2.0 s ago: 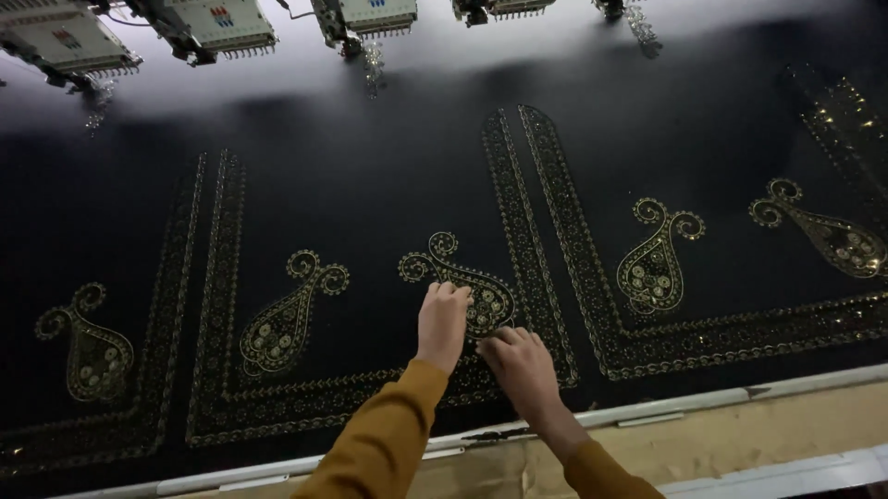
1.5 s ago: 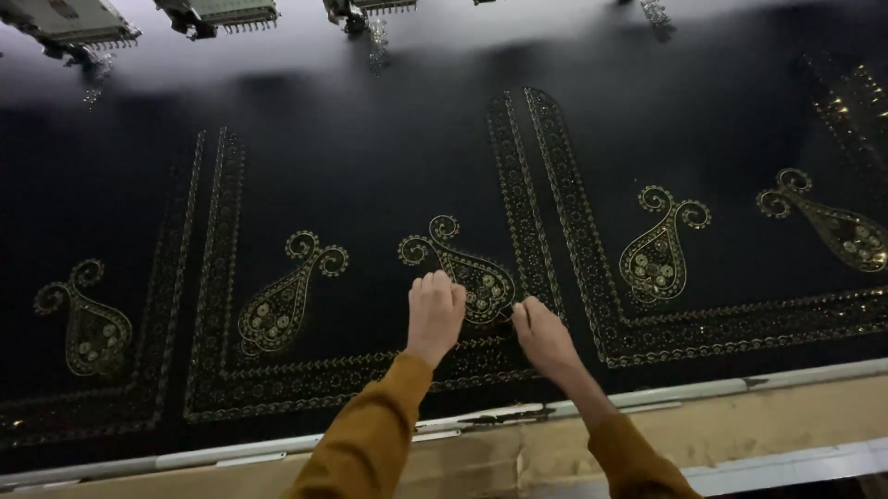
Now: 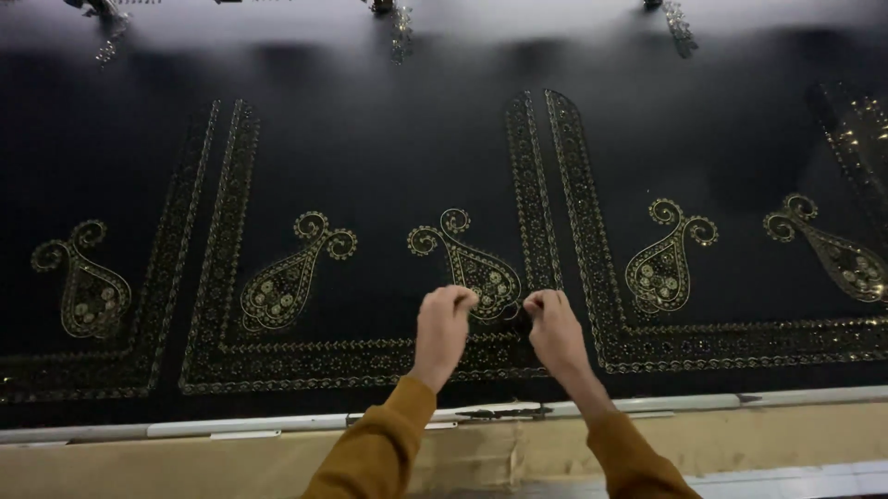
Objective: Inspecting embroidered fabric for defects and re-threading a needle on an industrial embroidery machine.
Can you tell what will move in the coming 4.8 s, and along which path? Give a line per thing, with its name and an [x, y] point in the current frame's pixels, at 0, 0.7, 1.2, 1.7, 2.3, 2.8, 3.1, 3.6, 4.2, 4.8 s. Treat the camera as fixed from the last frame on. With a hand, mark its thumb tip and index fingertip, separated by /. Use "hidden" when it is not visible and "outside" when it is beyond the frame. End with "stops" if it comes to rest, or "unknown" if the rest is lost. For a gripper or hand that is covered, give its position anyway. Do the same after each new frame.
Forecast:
loose gold thread: [505, 313] [520, 311] [480, 320] [478, 319] [486, 318] [485, 319] [475, 322] [471, 323] [495, 328] [492, 332]
left hand: [478, 294]/[477, 303] [517, 318]/[506, 323] [459, 325]/[463, 330] [467, 323]/[467, 327] [466, 324]/[468, 328] [468, 324]/[469, 330] [465, 325]/[467, 329] [460, 328]/[465, 326] [481, 330]/[483, 332] [495, 337]/[494, 331]
right hand: [533, 306]/[533, 308] [527, 303]/[527, 300] [503, 307]/[497, 303] [503, 294]/[498, 291] [500, 301]/[507, 297] [503, 303]/[504, 298] [483, 322]/[486, 310] [481, 310]/[481, 312] [512, 337]/[509, 339] [499, 331]/[494, 332]

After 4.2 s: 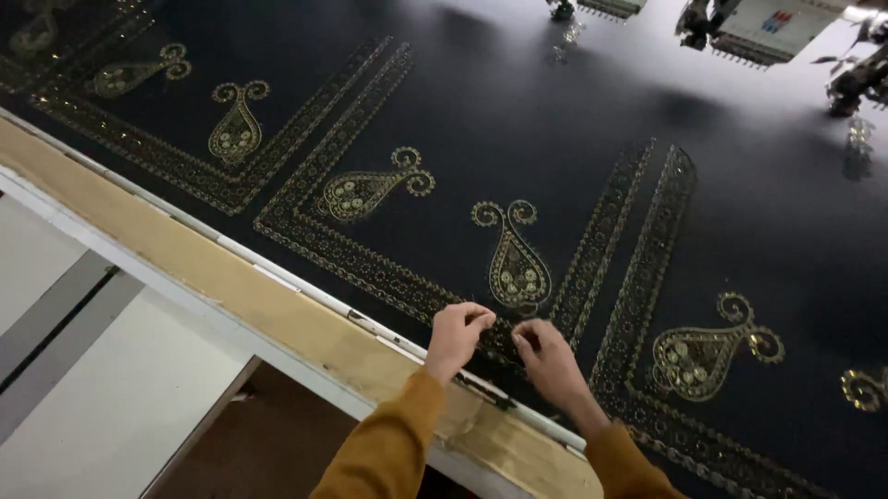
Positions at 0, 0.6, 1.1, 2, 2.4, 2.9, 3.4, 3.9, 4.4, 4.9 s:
loose gold thread: [505, 322] [500, 320] [492, 313] [487, 314] [487, 315] [489, 316] [494, 319] [499, 308] [507, 310] [498, 311]
left hand: [492, 316]/[493, 319] [500, 326]/[503, 324] [480, 303]/[482, 306] [470, 309]/[473, 306] [470, 309]/[474, 305] [475, 310]/[477, 306] [483, 312]/[479, 315] [486, 297]/[487, 296] [492, 295]/[479, 300] [465, 305]/[469, 300]
right hand: [515, 336]/[512, 338] [505, 321]/[501, 320] [499, 321]/[497, 320] [499, 318]/[497, 323] [501, 322]/[498, 325] [501, 322]/[499, 326] [504, 325]/[504, 327] [511, 330]/[509, 326] [526, 321]/[528, 322] [528, 325]/[527, 329]

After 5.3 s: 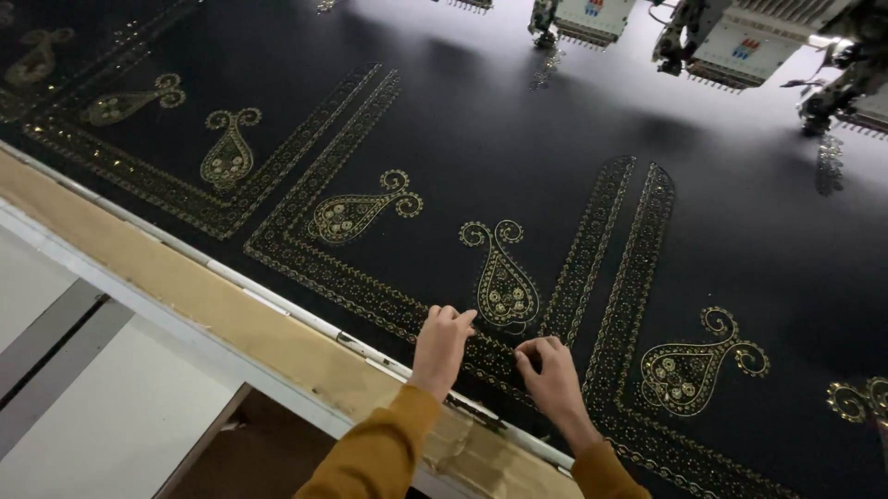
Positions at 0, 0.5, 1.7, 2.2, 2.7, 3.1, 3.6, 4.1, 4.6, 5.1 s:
loose gold thread: [495, 333] [498, 332] [487, 324] [488, 328] [479, 323] hidden hidden hidden hidden hidden
left hand: [467, 328]/[473, 306] [471, 319]/[465, 326] [450, 330]/[456, 337] [484, 337]/[473, 354] [451, 332]/[454, 347] [454, 322]/[448, 317] [430, 425]/[429, 439] [402, 490]/outside [462, 345]/[463, 360] [480, 368]/[476, 378]
right hand: [518, 352]/[517, 353] [520, 348]/[518, 352] [538, 335]/[537, 344] [549, 357]/[545, 362] [536, 371]/[543, 391] [523, 408]/[526, 430] [486, 478]/[486, 491] outside/[442, 484] [499, 395]/[497, 377] [517, 402]/[515, 390]

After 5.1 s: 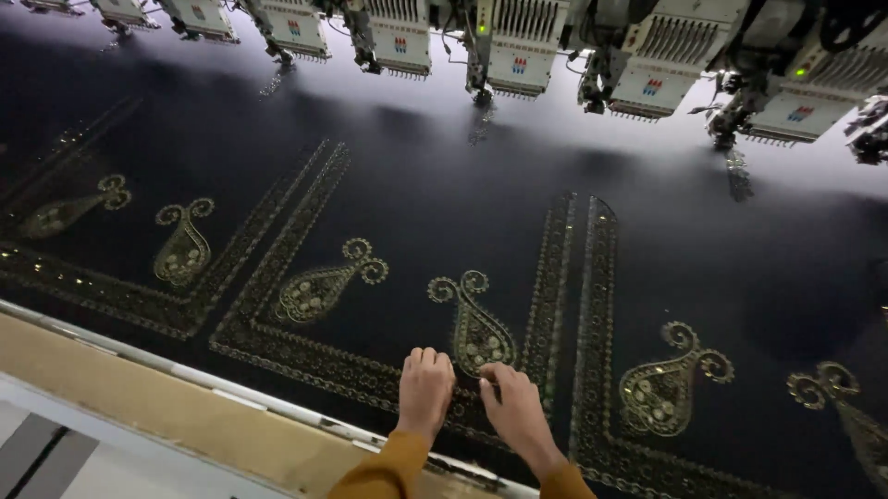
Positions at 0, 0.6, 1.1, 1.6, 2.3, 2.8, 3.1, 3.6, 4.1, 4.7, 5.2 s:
left hand: [446, 362]/[443, 372] [438, 353]/[434, 375] [322, 351]/[331, 345] [352, 327]/[358, 329] [374, 313]/[371, 310] [355, 308]/[366, 302] [367, 317]/[369, 313] [386, 320]/[373, 316] [356, 314]/[359, 308] [371, 314]/[374, 319] [359, 332]/[348, 341]
right hand: [480, 382]/[478, 373] [479, 392]/[484, 368] [388, 372]/[403, 336] [383, 369]/[375, 352] [386, 364]/[396, 329] [386, 369]/[392, 333] [387, 370]/[392, 331] [385, 373]/[393, 332] [389, 375]/[391, 334] [388, 378]/[394, 340] [392, 372]/[388, 343]

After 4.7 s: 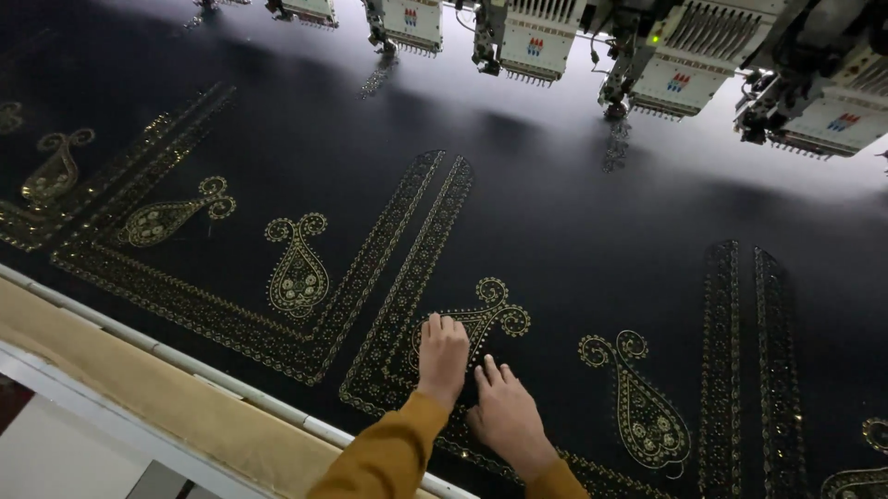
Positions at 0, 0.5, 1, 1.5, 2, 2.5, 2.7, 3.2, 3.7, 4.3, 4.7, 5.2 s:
left hand: [454, 332]/[456, 338] [445, 354]/[434, 364] [452, 338]/[456, 346] [464, 341]/[440, 357] [447, 369]/[450, 349] [444, 351]/[432, 355] [418, 362]/[413, 377] [440, 336]/[442, 340] [430, 370]/[424, 388] outside outside outside
right hand: [471, 409]/[477, 365] [482, 406]/[474, 370] [481, 380]/[476, 340] [481, 382]/[474, 338] [482, 387]/[474, 343] [483, 399]/[471, 354] [479, 423]/[467, 383] [477, 450]/[468, 406] [470, 449]/[467, 406] outside outside outside

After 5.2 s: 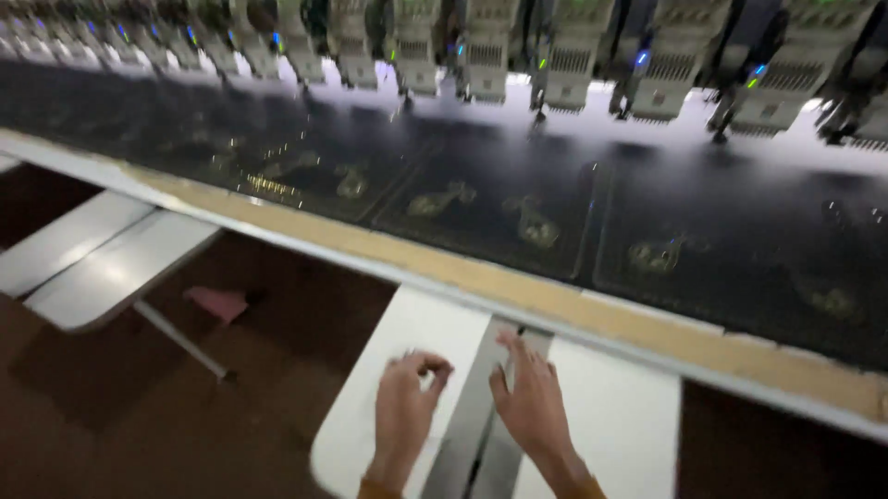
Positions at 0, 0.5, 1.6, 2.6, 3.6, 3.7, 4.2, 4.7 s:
short loose thread: hidden hidden [570, 276] [570, 276] [571, 258] [567, 259] hidden hidden
left hand: [449, 371]/[449, 369] [421, 349]/[430, 348] [470, 317]/[485, 318] [554, 292]/[557, 282] [563, 249]/[567, 253] [561, 253]/[564, 257] [533, 277]/[530, 284] [520, 284]/[522, 279]
right hand: [497, 370]/[498, 336] [470, 360]/[472, 326] [502, 350]/[513, 334] [550, 316]/[566, 297] [579, 275]/[572, 269] [575, 281]/[564, 273] [552, 281]/[550, 283] [551, 296]/[556, 282]

